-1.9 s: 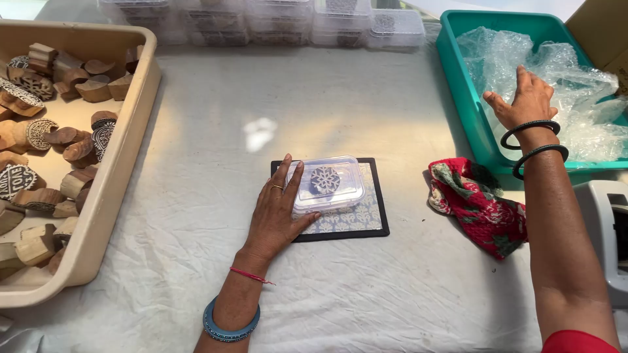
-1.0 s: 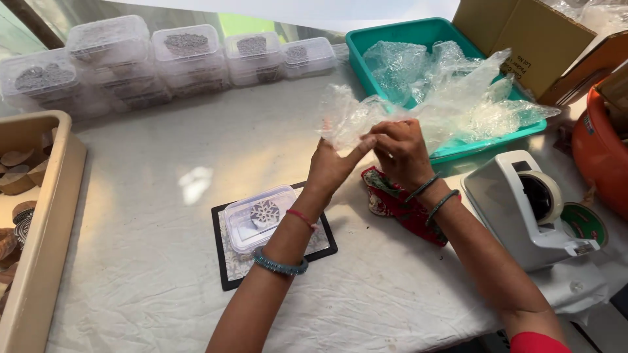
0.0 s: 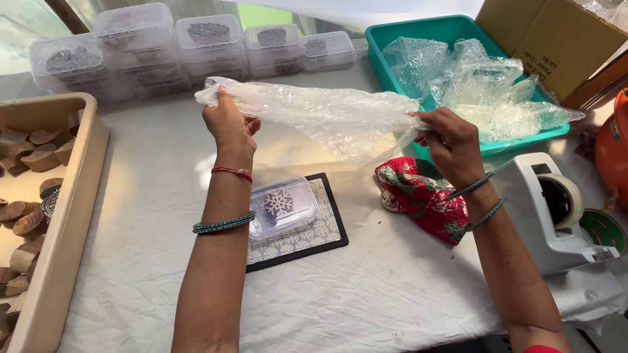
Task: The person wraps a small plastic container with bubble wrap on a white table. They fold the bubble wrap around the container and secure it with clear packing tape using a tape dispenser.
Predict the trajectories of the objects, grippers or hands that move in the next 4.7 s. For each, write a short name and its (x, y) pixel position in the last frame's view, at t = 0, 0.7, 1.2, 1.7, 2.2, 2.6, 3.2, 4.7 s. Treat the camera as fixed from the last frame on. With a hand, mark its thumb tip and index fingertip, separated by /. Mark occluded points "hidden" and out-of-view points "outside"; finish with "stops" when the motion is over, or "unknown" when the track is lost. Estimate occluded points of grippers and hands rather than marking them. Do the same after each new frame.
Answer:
bubble wrap sheet: (319, 116) (352, 150) (300, 95) (244, 150) (246, 161) (240, 164) (268, 175) (286, 225)
left hand: (216, 87)/(227, 96) (375, 175)/(366, 122) (189, 74)/(208, 88) (139, 125)/(166, 143) (114, 171)/(138, 167) (72, 174)/(100, 195) (164, 210)/(147, 178) (195, 200)/(186, 178)
right hand: (425, 133)/(408, 118) (430, 140)/(415, 131) (436, 127)/(427, 124) (314, 193)/(319, 148) (353, 121)/(346, 125) (365, 109)/(356, 126) (357, 130)/(353, 125) (351, 145)/(353, 147)

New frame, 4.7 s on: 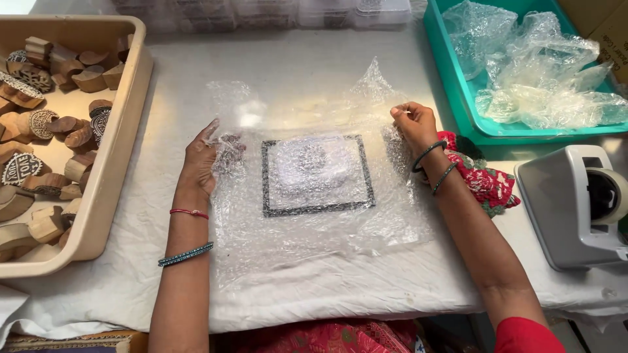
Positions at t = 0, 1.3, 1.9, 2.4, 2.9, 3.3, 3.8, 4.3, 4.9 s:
bubble wrap sheet: (314, 181) (317, 186) (332, 182) (319, 187) (319, 185) (322, 184) (320, 183) (321, 181) (319, 174)
left hand: (230, 144)/(222, 121) (291, 158)/(277, 118) (315, 210)/(313, 153) (296, 189)/(280, 127) (322, 183)/(305, 131) (318, 192)/(302, 137) (300, 202)/(276, 137) stops
right hand: (392, 109)/(394, 112) (388, 138)/(370, 109) (398, 82)/(401, 82) (312, 175)/(305, 135) (306, 176)/(309, 131) (319, 184)/(319, 129) (342, 195)/(346, 130) (417, 149)/(417, 121) (347, 88)/(349, 78)

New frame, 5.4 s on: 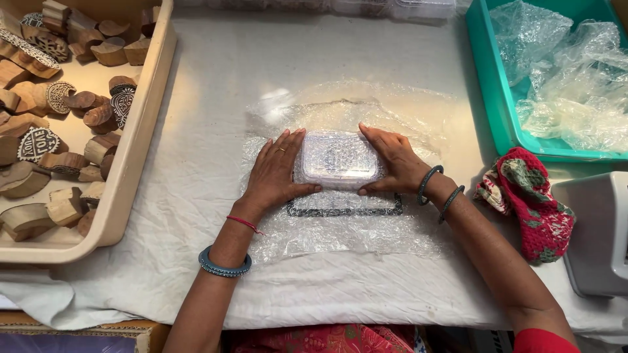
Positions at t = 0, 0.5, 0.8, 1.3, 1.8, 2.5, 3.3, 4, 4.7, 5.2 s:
small clear plastic container with wooden stamp: (339, 159) (349, 164) (355, 159) (355, 159) (355, 159) (355, 159) (355, 159) (353, 157) (350, 162) (350, 162)
bubble wrap sheet: (343, 172) (351, 195) (344, 182) (347, 179) (364, 182) (355, 189) (352, 190) (350, 187) (352, 186) (347, 189)
left hand: (322, 194)/(301, 129) (312, 143)/(295, 119) (259, 124)/(257, 127) (352, 249)/(351, 201) (355, 214)/(361, 157) (334, 178)/(335, 171) (313, 153)/(331, 139) (342, 161)/(333, 125) (324, 130)/(330, 131) (292, 159)/(298, 150)
right hand: (361, 197)/(360, 126) (399, 131)/(386, 134) (405, 121)/(406, 121) (379, 205)/(377, 160) (435, 167)/(422, 170) (380, 196)/(378, 154) (392, 166)/(398, 136) (380, 178)/(388, 134) (412, 145)/(405, 124) (405, 163)/(402, 159)

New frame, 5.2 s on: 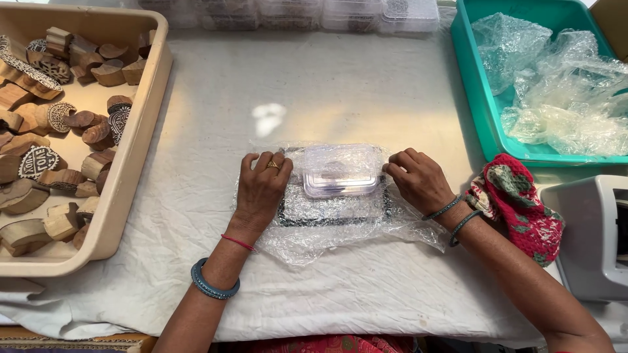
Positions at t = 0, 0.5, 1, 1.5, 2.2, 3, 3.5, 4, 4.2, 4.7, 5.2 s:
bubble wrap sheet: (336, 199) (334, 200) (334, 202) (338, 200) (331, 198) (336, 189) (336, 186) (341, 178) (340, 179) (337, 184) (337, 184)
left hand: (280, 172)/(286, 163) (258, 162)/(264, 157) (242, 183)/(250, 173) (328, 201)/(332, 178) (327, 194)/(330, 178) (333, 187)/(328, 182) (330, 183)/(327, 186) (331, 184)/(312, 186) (315, 166)/(294, 187) (315, 164)/(317, 181) (311, 154)/(315, 172)
right hand: (391, 172)/(388, 169) (400, 167)/(395, 164) (402, 174)/(394, 174) (404, 186)/(397, 181) (340, 177)/(346, 138) (368, 207)/(354, 187) (377, 201)/(364, 186) (365, 145)/(367, 134) (383, 190)/(384, 186) (340, 194)/(340, 161) (344, 192)/(347, 188)

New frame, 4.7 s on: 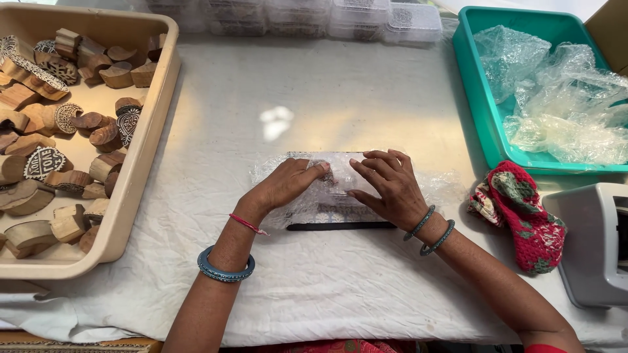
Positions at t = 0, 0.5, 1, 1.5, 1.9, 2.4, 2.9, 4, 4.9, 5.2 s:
left hand: (328, 164)/(328, 181) (325, 154)/(325, 172) (331, 194)/(330, 178) (322, 164)/(325, 154) (337, 236)/(343, 190) (285, 171)/(286, 161) (330, 211)/(329, 162) (351, 185)/(352, 156) stops
right hand: (351, 195)/(351, 162) (354, 193)/(358, 189) (358, 199)/(363, 186) (349, 183)/(351, 175) (351, 181)/(352, 181) (353, 180)/(352, 179) (357, 181)/(356, 181) (405, 162)/(405, 147) (483, 181)/(473, 169) (460, 205)/(462, 171)

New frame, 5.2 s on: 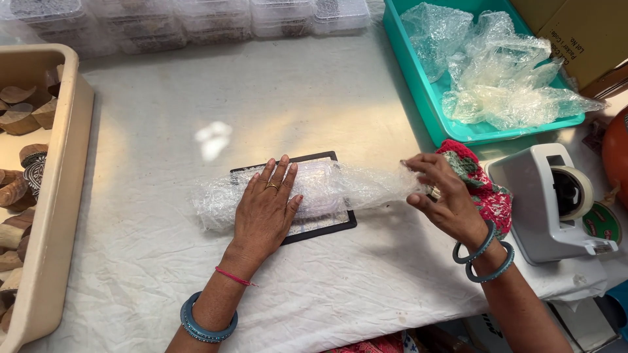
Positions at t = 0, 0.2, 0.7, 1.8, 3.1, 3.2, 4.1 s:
small clear plastic container with wooden stamp: (306, 190) (306, 192) (302, 188) (306, 198) (305, 185) (303, 171) (298, 174)
bubble wrap sheet: (306, 193) (305, 195) (302, 190) (301, 199) (292, 188) (291, 175) (293, 176)
black-edged patterned mat: (293, 200) (293, 200) (293, 200) (293, 200) (292, 167) (291, 158) (286, 170)
left hand: (300, 198)/(294, 166) (299, 198)/(292, 167) (299, 188)/(292, 159) (292, 241)/(299, 176) (285, 222)/(300, 162) (283, 210)/(296, 149) (292, 174)/(289, 145)
right hand: (405, 198)/(403, 163) (384, 212)/(392, 160) (391, 135)/(391, 112) (333, 232)/(322, 171) (330, 136)/(325, 135) (326, 129)/(322, 129) (335, 148)/(351, 152)

